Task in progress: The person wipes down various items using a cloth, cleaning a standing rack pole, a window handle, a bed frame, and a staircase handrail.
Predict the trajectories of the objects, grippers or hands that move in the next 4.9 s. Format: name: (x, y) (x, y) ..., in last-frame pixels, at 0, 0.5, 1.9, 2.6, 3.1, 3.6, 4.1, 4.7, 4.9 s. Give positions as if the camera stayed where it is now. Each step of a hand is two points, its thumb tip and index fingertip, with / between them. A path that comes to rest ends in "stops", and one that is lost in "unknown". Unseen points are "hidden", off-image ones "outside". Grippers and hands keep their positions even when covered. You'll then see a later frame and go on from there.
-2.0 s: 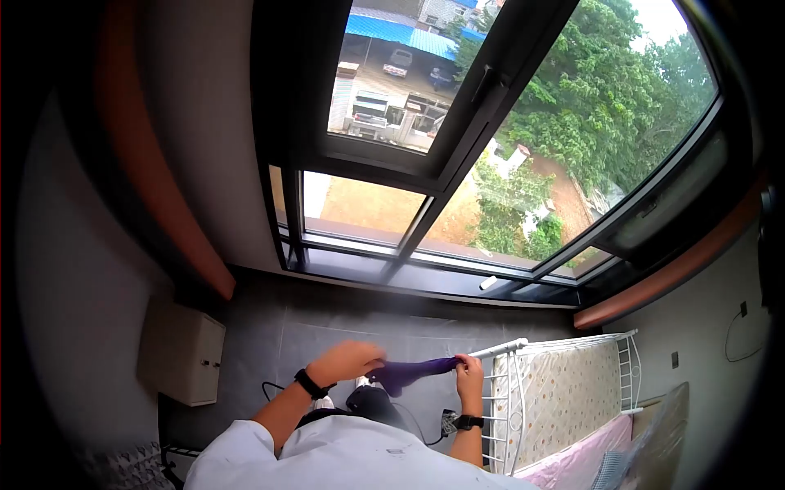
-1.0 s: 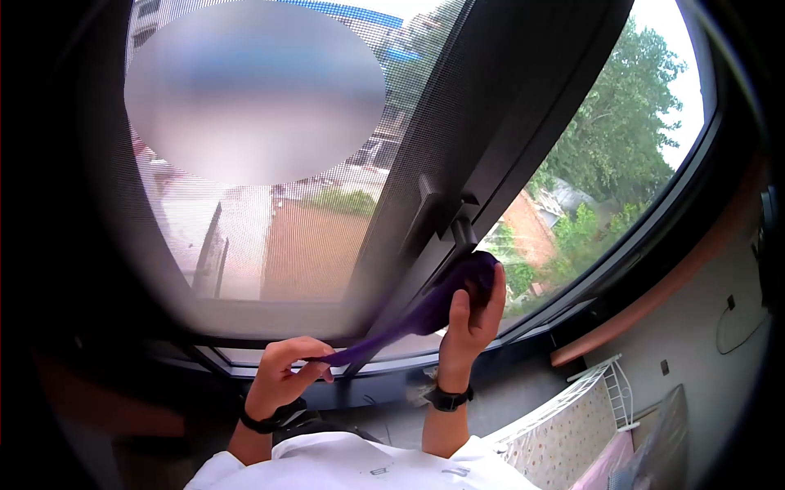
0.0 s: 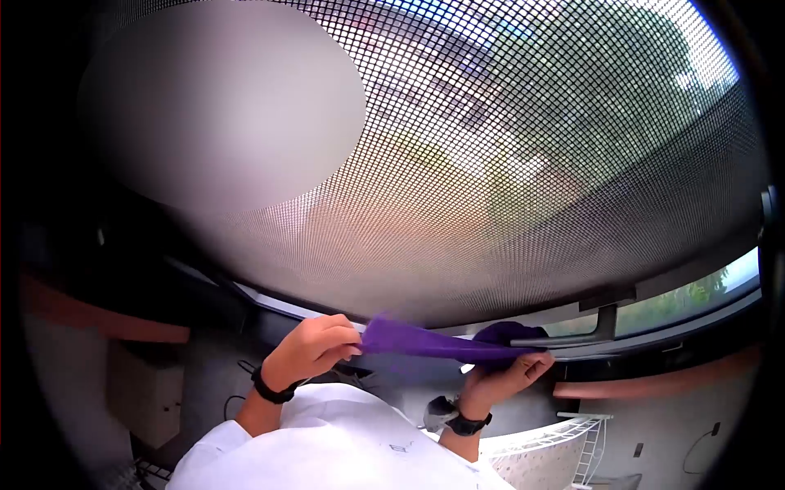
purple cloth: (442, 344) (458, 355) (486, 366) (594, 339) (569, 341) (552, 340) (547, 341) (554, 340) (562, 341)
dark metal window handle: (568, 339) (572, 341) (590, 338) (571, 326) hidden hidden hidden hidden hidden
left hand: (358, 356)/(361, 344) (326, 350)/(329, 335) (435, 343)/(436, 339) (573, 329)/(602, 320) (539, 322)/(544, 321) (512, 321)/(517, 317) (503, 330)/(507, 326) (508, 332)/(515, 325) (521, 333)/(532, 314)
right hand: (540, 354)/(533, 344) (529, 346)/(525, 343) (504, 357)/(539, 356) (606, 318)/(627, 322) (582, 322)/(610, 328) (587, 306)/(609, 321) (593, 303)/(613, 322) (574, 318)/(605, 336) (566, 327)/(599, 347)

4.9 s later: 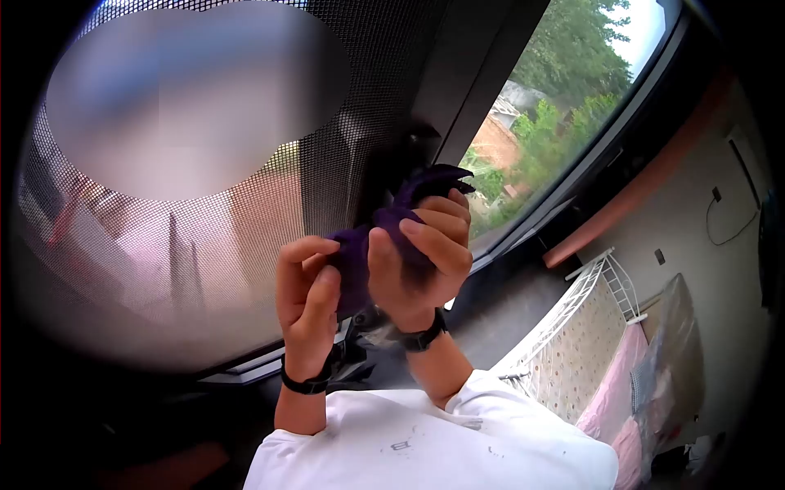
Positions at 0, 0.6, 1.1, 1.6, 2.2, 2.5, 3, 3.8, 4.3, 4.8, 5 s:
purple cloth: (374, 247) (360, 306) (373, 307) (342, 304) (336, 291) (401, 319) (499, 357) (572, 346) (585, 346) (602, 344) (597, 335)
dark metal window handle: hidden (399, 243) (388, 242) (375, 229) (371, 221) (343, 199) stops
left hand: (327, 271)/(327, 244) (290, 285)/(292, 254) (358, 278)/(353, 267) (309, 277)/(319, 258) (265, 269)/(291, 243) (377, 296)/(374, 257) (512, 387)/(496, 356) (582, 374)/(578, 352) (603, 372)/(602, 354) (621, 368)/(622, 355) (626, 359)/(620, 354)
right hand: (366, 230)/(407, 225) (396, 268)/(428, 262) (404, 270)/(420, 254) (343, 320)/(364, 287) (340, 326)/(355, 305) (403, 287)/(429, 267) (480, 332)/(483, 320) (560, 319)/(555, 310) (565, 316)/(565, 310) (583, 325)/(583, 318) (579, 324)/(579, 319)

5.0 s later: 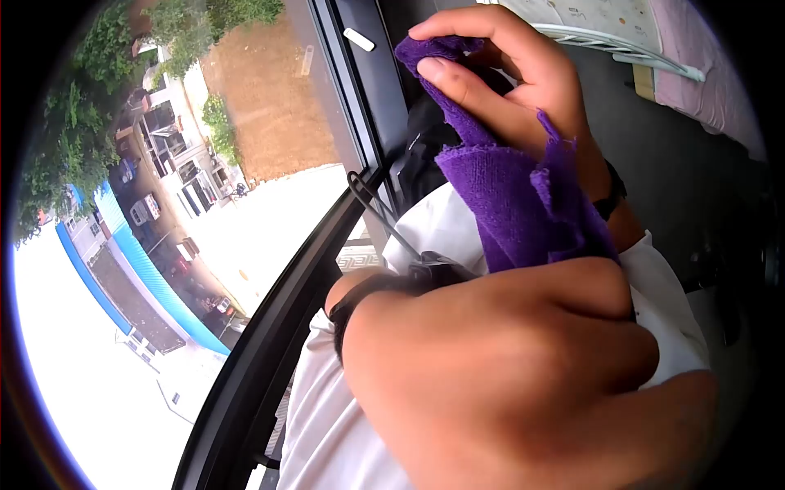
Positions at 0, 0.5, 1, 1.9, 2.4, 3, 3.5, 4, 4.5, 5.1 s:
purple cloth: (515, 190) outside (528, 22) (519, 22) (521, 28) (513, 36) (516, 35) (507, 30) (497, 30) (496, 24)
left hand: (638, 420)/(590, 420) outside (469, 15)/(471, 9) (497, 17)/(491, 19) (494, 12)/(485, 14) (499, 19)/(486, 30) (488, 24)/(476, 30) (495, 24)/(492, 25) (492, 22)/(487, 27) (480, 5)/(468, 12)
right hand: (441, 67)/(428, 36) outside (561, 29)/(563, 26) (534, 19)/(539, 25) (550, 32)/(556, 39) (569, 48)/(574, 57) (564, 42)/(568, 49) (504, 25)/(524, 33) (500, 26)/(521, 27) (515, 23)/(492, 39)

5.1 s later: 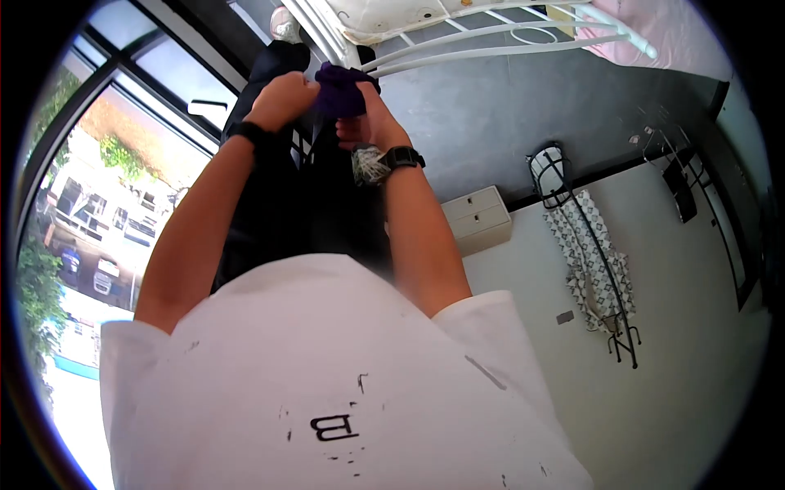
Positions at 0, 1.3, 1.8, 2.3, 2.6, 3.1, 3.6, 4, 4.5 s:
purple cloth: (341, 92) (348, 83) (345, 78) (344, 72) (342, 72) (344, 69) (357, 64) (353, 72) (347, 87)
left hand: (312, 81)/(302, 89) (364, 81)/(373, 94) (358, 73)/(363, 81) (369, 78)/(371, 86) (366, 77)/(367, 87) (363, 75)/(364, 90) (370, 67)/(373, 75) (365, 71)/(373, 77) (342, 80)/(361, 92)
right hand: (365, 78)/(342, 107) (374, 76)/(386, 102) (366, 72)/(388, 92) (373, 70)/(366, 85) (373, 66)/(361, 83) (369, 68)/(369, 79) (368, 65)/(401, 77) (350, 71)/(369, 70) (332, 67)/(359, 65)

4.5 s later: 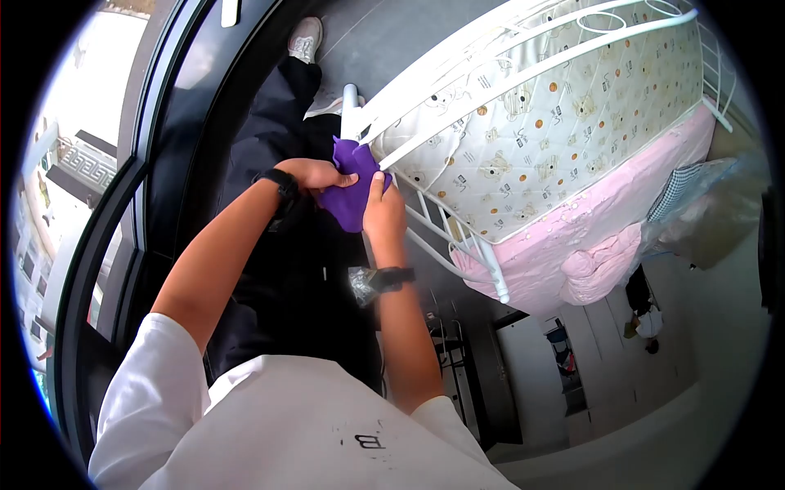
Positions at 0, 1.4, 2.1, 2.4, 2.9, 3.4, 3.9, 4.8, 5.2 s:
purple cloth: (353, 184) (404, 141) (406, 134) (407, 132) (407, 134) (399, 131) (500, 55) (620, 9) (610, 8)
left hand: (361, 178)/(346, 191) (380, 140)/(379, 117) (398, 162)/(397, 135) (407, 161)/(410, 129) (374, 136)/(380, 125) (381, 122)/(372, 116) (512, 48)/(483, 34) outside outside
right hand: (380, 171)/(378, 181) (439, 138)/(442, 130) (386, 152)/(389, 152) (377, 146)/(383, 147) (367, 135)/(396, 156) (363, 137)/(392, 160) (486, 61)/(506, 88) (619, 16)/(614, 37) (614, 20)/(611, 41)

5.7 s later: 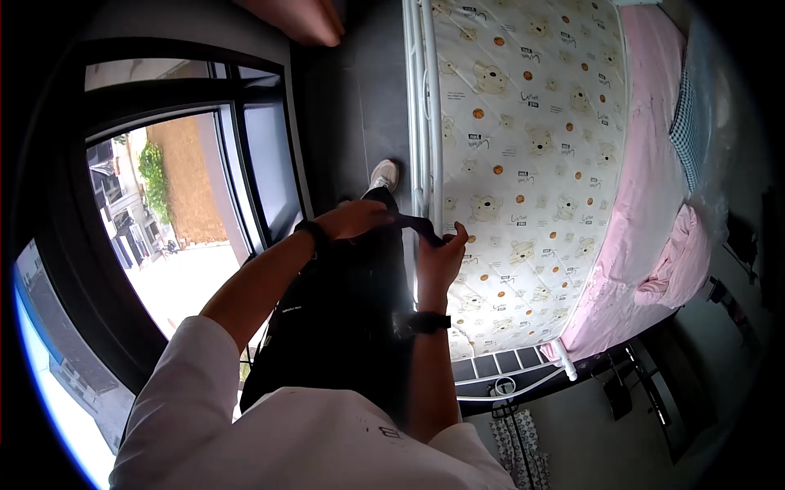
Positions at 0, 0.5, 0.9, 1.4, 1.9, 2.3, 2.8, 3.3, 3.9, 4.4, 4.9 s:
purple cloth: (416, 225) (424, 223) (413, 135) (377, 19) outside outside outside outside outside (406, 42) (425, 171)
left hand: (392, 217)/(385, 221) (421, 208)/(418, 205) (396, 120)/(395, 126) (359, 12)/(350, 32) (362, 2)/(356, 25) outside/(361, 17) outside/(362, 2) outside outside outside/(369, 4) (382, 165)/(369, 162)
right hand: (422, 228)/(456, 226) (423, 236)/(447, 218) (420, 137)/(465, 124) (396, 14)/outside outside outside outside outside outside outside (429, 116)/(450, 108)

